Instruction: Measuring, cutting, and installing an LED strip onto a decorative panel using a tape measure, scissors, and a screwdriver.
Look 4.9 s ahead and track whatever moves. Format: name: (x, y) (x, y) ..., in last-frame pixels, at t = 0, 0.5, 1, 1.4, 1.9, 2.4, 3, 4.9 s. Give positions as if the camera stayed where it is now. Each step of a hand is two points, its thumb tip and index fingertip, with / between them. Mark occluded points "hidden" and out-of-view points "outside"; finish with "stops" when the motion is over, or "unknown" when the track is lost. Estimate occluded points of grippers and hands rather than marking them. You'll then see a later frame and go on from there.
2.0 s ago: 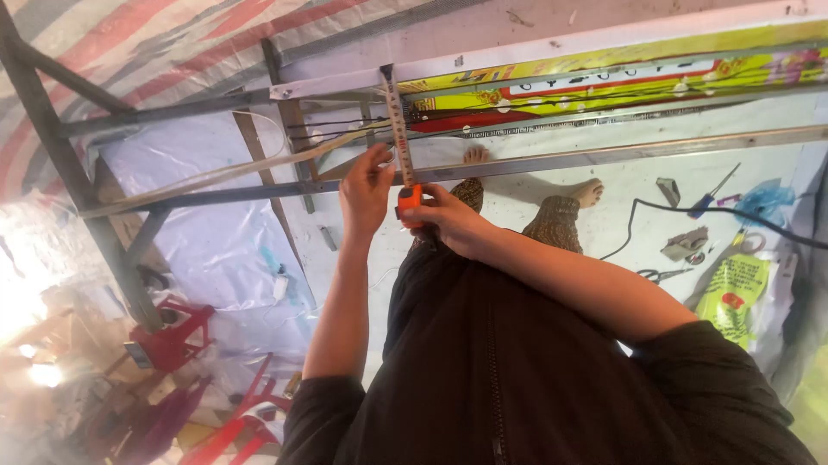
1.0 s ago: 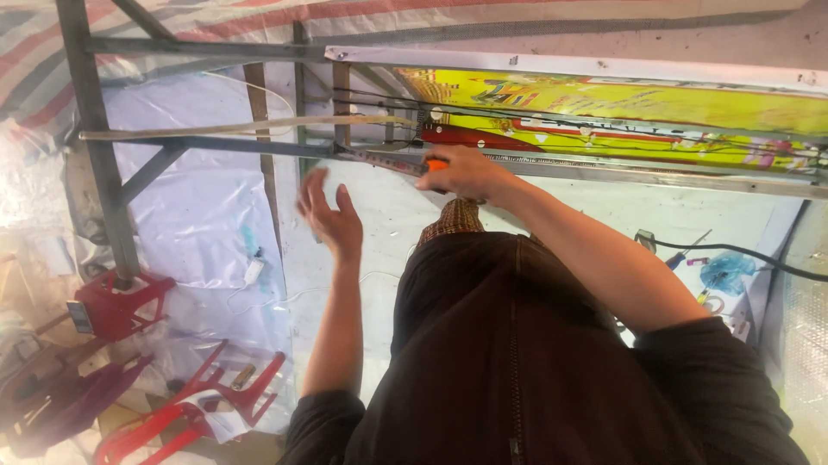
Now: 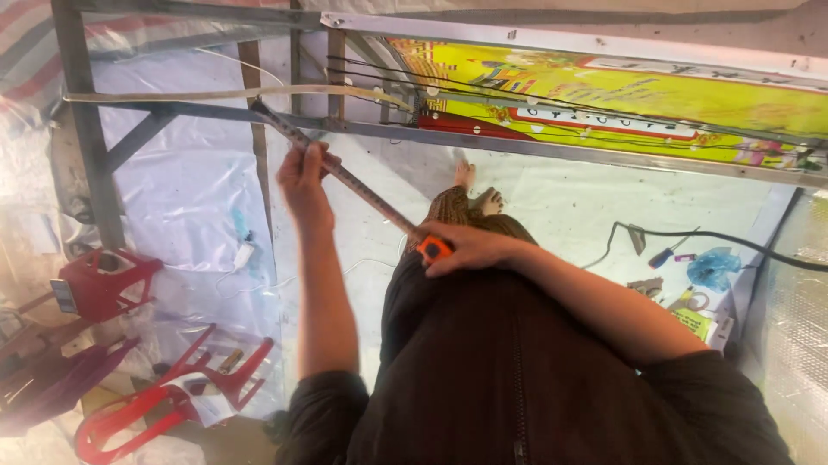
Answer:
orange tape measure: (435, 249) (453, 262) (401, 298) (387, 293) (382, 252) (366, 263) (361, 307) (535, 316)
left hand: (313, 145)/(322, 147) (375, 148)/(358, 123) (338, 86)/(339, 52) (348, 100)/(348, 90) (341, 119)/(341, 103) (326, 149)/(326, 125) (343, 270)/(336, 213) unknown
right hand: (430, 273)/(418, 238) (431, 262)/(435, 238) (387, 296)/(383, 278) (370, 300)/(372, 277) (364, 259)/(403, 225) (354, 273)/(355, 230) (344, 336)/(341, 292) (556, 296)/(555, 291)

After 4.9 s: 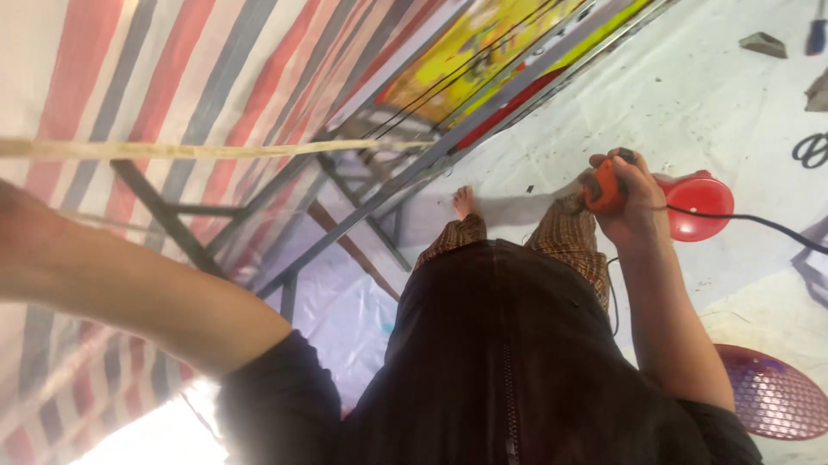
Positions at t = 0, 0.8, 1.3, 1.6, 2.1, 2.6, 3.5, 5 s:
orange tape measure: (604, 187) (617, 199) (623, 222) (660, 209) (632, 168) (688, 145) (740, 77) hidden
white LED strip: hidden (249, 20) outside outside (593, 38) (628, 31) (554, 39) outside
right hand: (618, 159)/(617, 157) (638, 166)/(638, 168) (650, 198)/(663, 168) (680, 184)/(685, 161) (626, 135)/(644, 66) (640, 125)/(636, 117) (726, 41)/(735, 1) (706, 32)/(728, 21)

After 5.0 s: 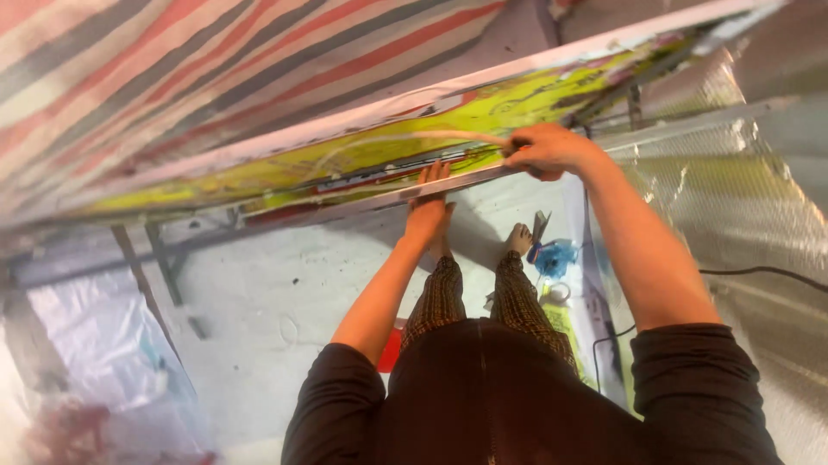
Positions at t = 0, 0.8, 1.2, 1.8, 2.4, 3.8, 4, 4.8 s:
orange tape measure: hidden (714, 200) (613, 240) (530, 263) stops
white LED strip: (453, 134) (479, 164) (477, 201) (447, 194) (469, 184) (438, 192) (458, 188) (542, 208)
left hand: (454, 204)/(449, 176) (459, 203)/(468, 190) (488, 212)/(485, 208) (466, 218)/(468, 206) (478, 220)/(474, 209) (406, 196)/(406, 192) (411, 205)/(406, 192) (470, 186)/(473, 165)
right hand: (506, 173)/(514, 169) (673, 188)/(644, 144) (587, 226)/(586, 217) (534, 223)/(540, 216) (468, 210)/(470, 202) (443, 198)/(445, 192) (485, 186)/(477, 183) (579, 211)/(576, 204)

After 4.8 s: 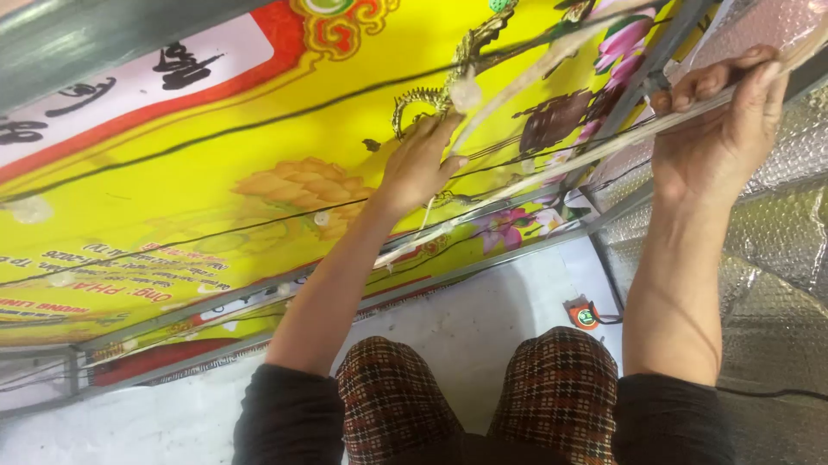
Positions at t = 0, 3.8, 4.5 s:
white LED strip: (634, 134) (475, 152) (484, 226)
left hand: (457, 160)/(458, 118) (261, 71)/(233, 101) (311, 320)/(277, 189)
right hand: (775, 69)/(747, 65) (624, 175)/(624, 98) (702, 232)/(692, 208)

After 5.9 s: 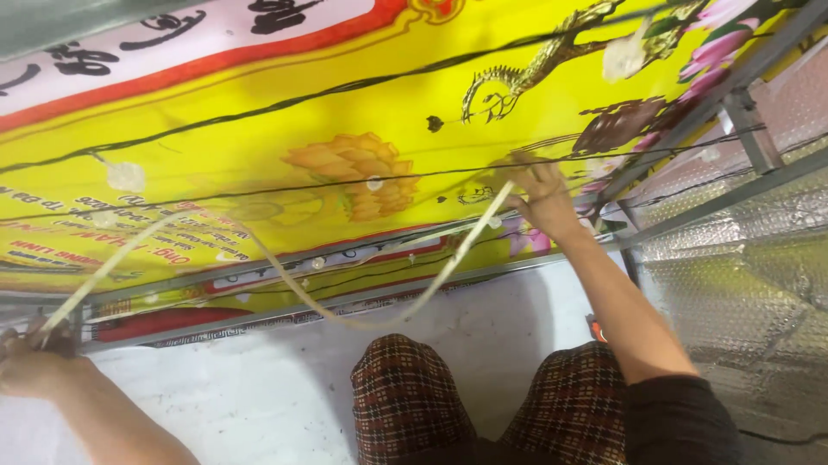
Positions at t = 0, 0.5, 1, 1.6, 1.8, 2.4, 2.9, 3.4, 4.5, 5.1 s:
white LED strip: (349, 323) (352, 189) (401, 176) (433, 160) (460, 177) (455, 208) (495, 176) (499, 179) (500, 148) (506, 148)
left hand: (5, 346)/(5, 329) (4, 337)/(10, 338) (105, 243)/(108, 237) (188, 214)/(191, 204) (212, 214)/(170, 207) (509, 256)/(502, 218) (477, 185)/(487, 184) (488, 170)/(499, 178) (490, 226)/(495, 212) (490, 227)/(495, 214)
right hand: (507, 200)/(500, 172) (545, 188)/(561, 181) (607, 168)/(599, 156) (608, 165)/(605, 142) (573, 170)/(576, 160) (490, 220)/(494, 193) (555, 208)/(549, 196) (508, 229)/(512, 220) (509, 218)/(507, 212) (505, 213)/(508, 209)

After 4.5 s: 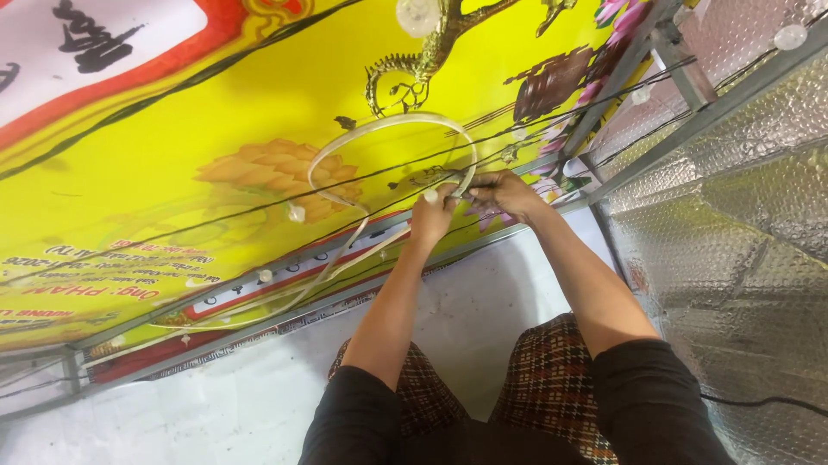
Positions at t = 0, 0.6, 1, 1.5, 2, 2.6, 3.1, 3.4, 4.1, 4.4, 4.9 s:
white LED strip: (446, 123) (454, 122) (474, 115) (524, 104) (531, 98) (491, 121) (542, 116) (551, 114) (543, 110) (553, 116) (553, 156)
left hand: (453, 203)/(457, 188) (454, 204)/(457, 190) (477, 213)/(475, 189) (471, 221)/(471, 208) (462, 223)/(460, 195) (476, 218)/(481, 200) (471, 228)/(487, 198) (484, 233)/(490, 206) (482, 220)/(490, 205) (482, 222)/(493, 205) (466, 221)/(480, 209)
right hand: (466, 193)/(465, 187) (463, 188)/(467, 183) (482, 174)/(487, 177) (545, 144)/(546, 141) (571, 128)/(566, 130) (584, 149)/(577, 151) (582, 149)/(581, 153) (575, 151)/(570, 152) (562, 148)/(558, 151) (554, 160)/(552, 164) (586, 331)/(589, 335)

